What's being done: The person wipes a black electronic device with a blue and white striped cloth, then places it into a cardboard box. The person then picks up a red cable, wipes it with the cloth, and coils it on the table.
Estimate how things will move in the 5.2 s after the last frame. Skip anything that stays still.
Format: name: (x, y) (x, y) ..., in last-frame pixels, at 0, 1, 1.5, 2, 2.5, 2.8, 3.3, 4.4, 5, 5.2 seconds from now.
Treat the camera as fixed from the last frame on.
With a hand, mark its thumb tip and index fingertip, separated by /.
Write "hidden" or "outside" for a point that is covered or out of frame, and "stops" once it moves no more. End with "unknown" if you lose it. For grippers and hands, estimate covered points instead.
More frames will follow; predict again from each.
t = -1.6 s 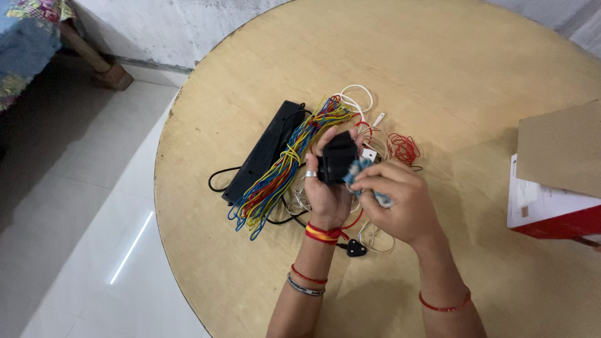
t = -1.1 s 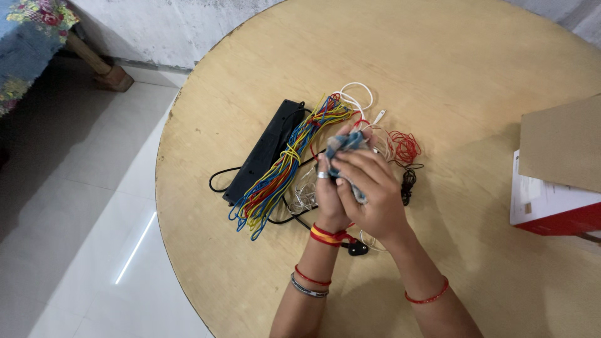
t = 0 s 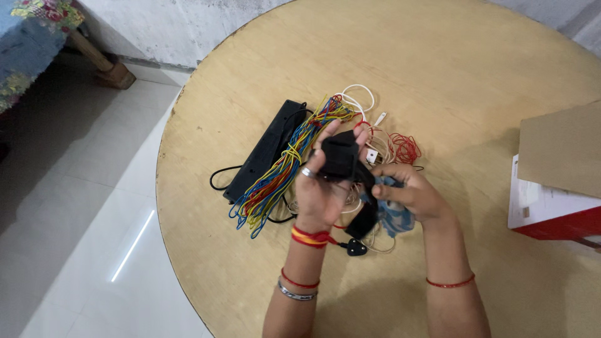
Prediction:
black head-strap camera mount: (344, 167) (366, 176) (359, 189) (324, 165) (325, 166) (325, 166) (339, 170) (315, 167) (337, 167) (316, 196)
blue and white striped cloth: (393, 208) (394, 217) (395, 231) (438, 174) (354, 159) (354, 162) (393, 176) (351, 168) (394, 159) (359, 168)
left hand: (319, 150)/(337, 120) (360, 161)/(350, 192) (362, 156)/(404, 157) (335, 146)/(345, 120) (322, 150)/(343, 121) (302, 149)/(330, 118) (303, 148)/(326, 117) (283, 148)/(314, 115) (316, 149)/(324, 120) (326, 151)/(351, 125)
right hand: (371, 191)/(366, 188) (380, 187)/(380, 177) (373, 203)/(367, 187) (461, 144)/(458, 142) (349, 181)/(339, 160) (353, 192)/(339, 177) (388, 174)/(381, 164) (349, 190)/(335, 178) (399, 163)/(397, 144) (358, 181)/(351, 163)

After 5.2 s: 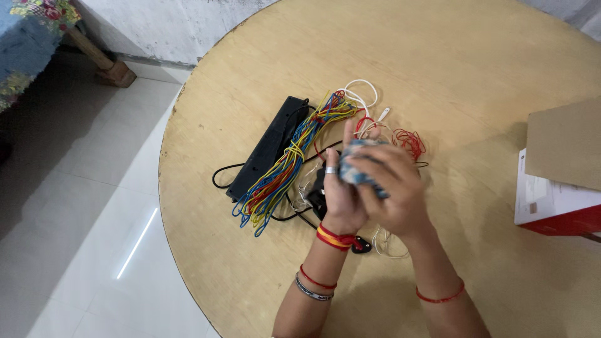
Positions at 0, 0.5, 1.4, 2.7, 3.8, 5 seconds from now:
black head-strap camera mount: (317, 192) (321, 165) (335, 168) (340, 165) (342, 165) (347, 161)
blue and white striped cloth: (361, 164) (354, 153) (389, 155) (411, 159) (385, 182) (396, 181)
left hand: (327, 147)/(353, 120) (290, 146)/(319, 113) (331, 146)/(323, 117) (310, 146)/(335, 112) (323, 141)/(342, 112) (331, 157)/(327, 145)
right hand: (360, 178)/(353, 159) (366, 180)/(344, 170) (406, 161)/(402, 139) (421, 160)/(410, 143) (382, 177)/(378, 165) (385, 154)/(394, 137)

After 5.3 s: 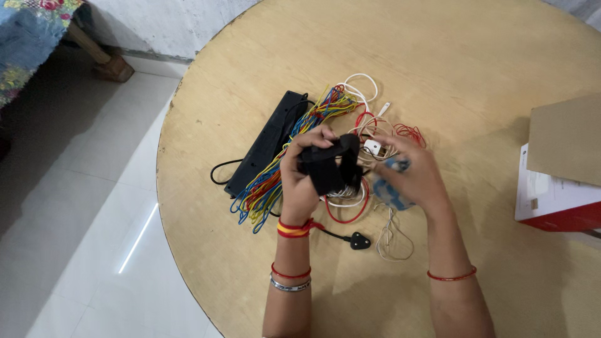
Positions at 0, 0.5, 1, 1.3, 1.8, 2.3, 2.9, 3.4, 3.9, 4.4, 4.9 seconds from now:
black head-strap camera mount: (332, 164) (314, 166) (306, 163) (348, 168) (378, 159) (369, 170) (391, 157) (336, 143) (341, 145) (365, 152) (437, 162)
blue and white striped cloth: (391, 185) (380, 196) (371, 213) (380, 204) (388, 193) (418, 163) (434, 167) (411, 160) (408, 153) (391, 208) (434, 200)
left hand: (339, 163)/(326, 146) (294, 143)/(287, 132) (286, 143)/(268, 126) (298, 152)/(256, 132) (352, 179)/(372, 146) (385, 166)/(405, 173) (380, 164)/(398, 163) (295, 148)/(332, 111) (297, 152)/(338, 114) (355, 165)/(361, 128) (407, 246)/(393, 202)
right hand: (372, 169)/(376, 140) (363, 205)/(352, 169) (354, 220)/(350, 205) (388, 176)/(380, 170) (392, 164)/(392, 161) (446, 169)/(435, 146) (436, 171)/(440, 150) (409, 153)/(416, 144) (416, 141)/(418, 134) (413, 176)/(402, 163) (493, 146)/(456, 140)

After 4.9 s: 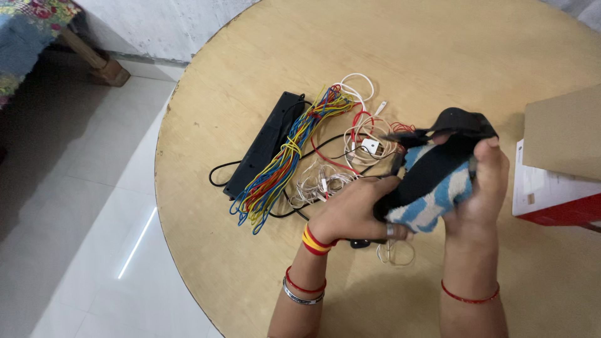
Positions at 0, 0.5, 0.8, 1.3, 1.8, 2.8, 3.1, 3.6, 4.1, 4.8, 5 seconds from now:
black head-strap camera mount: (437, 158) (355, 191) (372, 171) (363, 165) (371, 143) (365, 165) (357, 170) (365, 167) (363, 162) (378, 169) (395, 160)
blue and white striped cloth: (434, 195) (439, 168) (440, 168) (406, 161) (411, 129) (399, 149) (388, 171) (403, 166) (423, 167) (472, 186) (472, 186)
left hand: (408, 241)/(393, 198) (357, 154)/(362, 164) (363, 148)/(367, 161) (345, 143)/(346, 153) (371, 134)/(364, 103) (356, 162)/(361, 168) (352, 161)/(359, 166) (355, 162)/(361, 169) (343, 154)/(346, 159) (361, 164)/(362, 172) (363, 167)/(371, 153)
right hand: (492, 140)/(455, 135) (529, 135)/(500, 125) (478, 172)/(514, 145) (393, 173)/(420, 168) (405, 133)/(424, 110) (403, 142)/(402, 142) (366, 185)/(374, 170) (403, 172)/(403, 163) (430, 158)/(433, 148) (398, 155)/(396, 152) (422, 141)/(416, 135)

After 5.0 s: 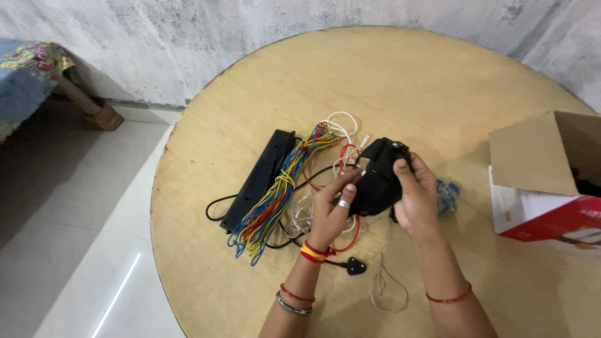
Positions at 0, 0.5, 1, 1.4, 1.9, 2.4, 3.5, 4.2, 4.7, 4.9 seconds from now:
black head-strap camera mount: (378, 178) (373, 182) (396, 173) (416, 170) (398, 179) (390, 174) (386, 182) (354, 193) stops
left hand: (351, 186)/(357, 174) (347, 181)/(327, 158) (341, 189)/(336, 187) (332, 189)/(337, 182) (363, 203)/(371, 195) (306, 176)/(322, 178) (343, 179)/(345, 168) (326, 176)/(339, 182) (330, 180)/(336, 177) (337, 187)/(341, 179)
right hand: (399, 161)/(394, 156) (405, 177)/(383, 159) (436, 156)/(423, 144) (449, 152)/(439, 142) (429, 159)/(416, 150) (438, 157)/(425, 151) (415, 160)/(398, 152) (363, 182)/(367, 177) (367, 180)/(373, 170) (368, 181)/(367, 175)

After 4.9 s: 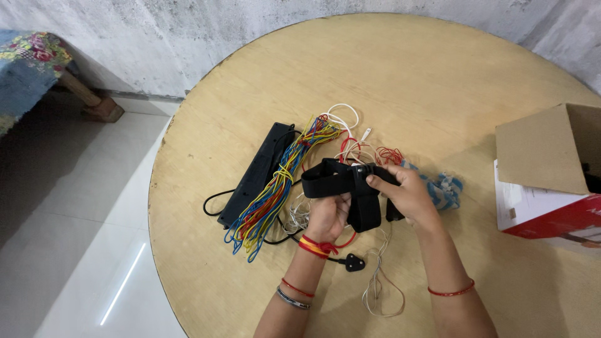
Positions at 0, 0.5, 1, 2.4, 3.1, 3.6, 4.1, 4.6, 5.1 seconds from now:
black head-strap camera mount: (355, 190) (361, 188) (351, 182) (358, 184) (353, 184) (354, 183) (355, 185) (348, 179) (341, 177)
left hand: (337, 183)/(341, 175) (350, 191)/(353, 186) (355, 182)/(352, 175) (365, 200)/(359, 186) (352, 195)/(352, 180) (363, 194)/(364, 191) (365, 197)/(364, 188) (348, 179)/(343, 192) (351, 183)/(345, 182)
right hand: (368, 178)/(368, 172) (375, 173)/(374, 169) (366, 179)/(367, 171) (375, 196)/(365, 180) (361, 197)/(364, 177) (367, 181)/(373, 172) (364, 179)/(377, 175) (376, 174)/(383, 176) (365, 179)/(366, 174)

